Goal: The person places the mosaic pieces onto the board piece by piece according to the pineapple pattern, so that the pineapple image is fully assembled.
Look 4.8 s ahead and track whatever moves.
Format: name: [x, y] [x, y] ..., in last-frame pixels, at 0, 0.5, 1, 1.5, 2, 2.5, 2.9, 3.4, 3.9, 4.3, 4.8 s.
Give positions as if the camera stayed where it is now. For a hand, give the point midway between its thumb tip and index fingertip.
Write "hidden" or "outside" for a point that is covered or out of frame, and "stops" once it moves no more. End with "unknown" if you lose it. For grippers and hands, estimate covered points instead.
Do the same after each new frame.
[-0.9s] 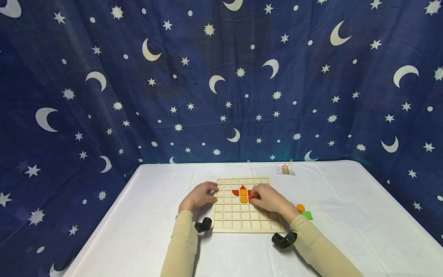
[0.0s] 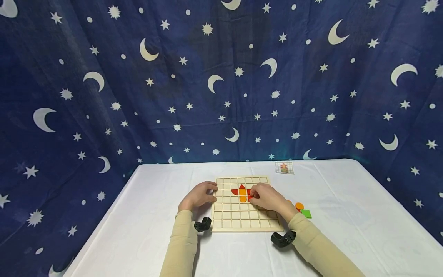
red quarter-circle tile: hidden hidden hidden hidden [288, 212] [288, 212] [288, 212] [283, 216] [282, 213] [284, 195] [285, 195]
right hand: [254, 200] [254, 197] [250, 192] [251, 193] [270, 186] [289, 204] [289, 215] [286, 214] [286, 214] [285, 196] [287, 198]

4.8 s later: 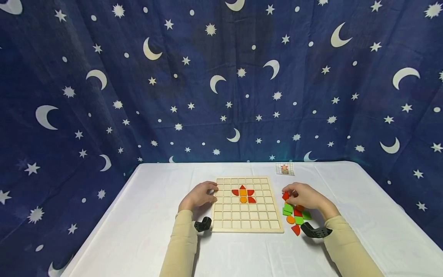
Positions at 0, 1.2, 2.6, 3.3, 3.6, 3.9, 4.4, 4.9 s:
red quarter-circle tile: [286, 196] [283, 199] [281, 198] [269, 191] [244, 194] [237, 198] stops
right hand: [287, 199] [289, 201] [283, 202] [270, 194] [246, 197] [238, 200] stops

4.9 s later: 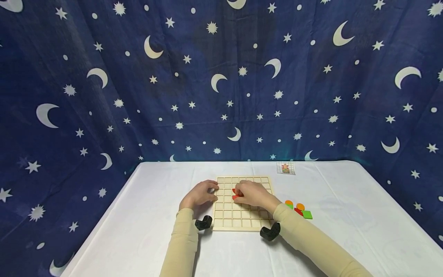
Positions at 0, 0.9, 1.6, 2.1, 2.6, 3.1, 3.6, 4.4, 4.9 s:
right hand: [238, 201] [238, 201] [239, 200] [238, 201] [236, 202] [237, 201] [238, 200] [291, 201] [299, 208]

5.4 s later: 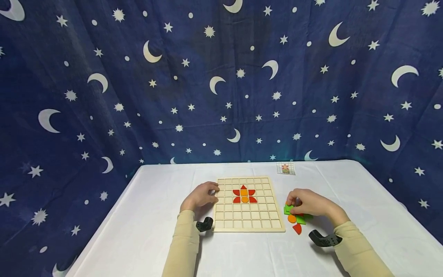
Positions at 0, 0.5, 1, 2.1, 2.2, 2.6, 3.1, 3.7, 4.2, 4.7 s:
green square tile: [289, 208] [289, 208] [288, 207] [245, 205] stops
right hand: [292, 211] [292, 211] [290, 210] [246, 207] [246, 207] [246, 208] [263, 202] [294, 195] [297, 202] [297, 206]

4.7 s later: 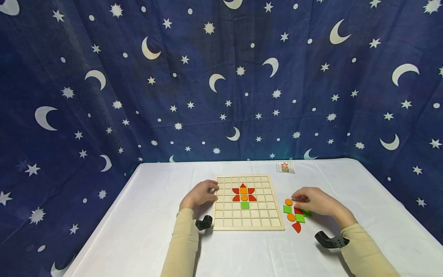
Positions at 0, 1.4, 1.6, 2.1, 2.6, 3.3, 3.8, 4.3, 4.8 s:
orange round tile: [289, 202] [286, 200] [281, 202] [251, 206] [237, 204] stops
right hand: [296, 205] [288, 203] [282, 204] [252, 208] [237, 207] [238, 207] [273, 201] [299, 207] [303, 208]

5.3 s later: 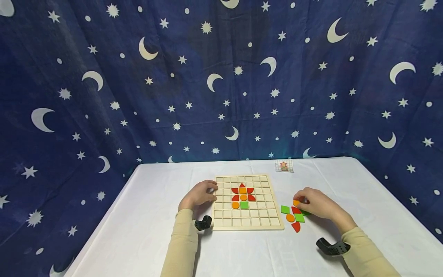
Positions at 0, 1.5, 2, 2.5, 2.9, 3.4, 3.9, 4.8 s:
orange round tile: [296, 203] [258, 203] [253, 204] stops
right hand: [299, 207] [259, 206] [255, 206] [254, 206] [256, 206] [276, 202] [296, 203] [301, 216]

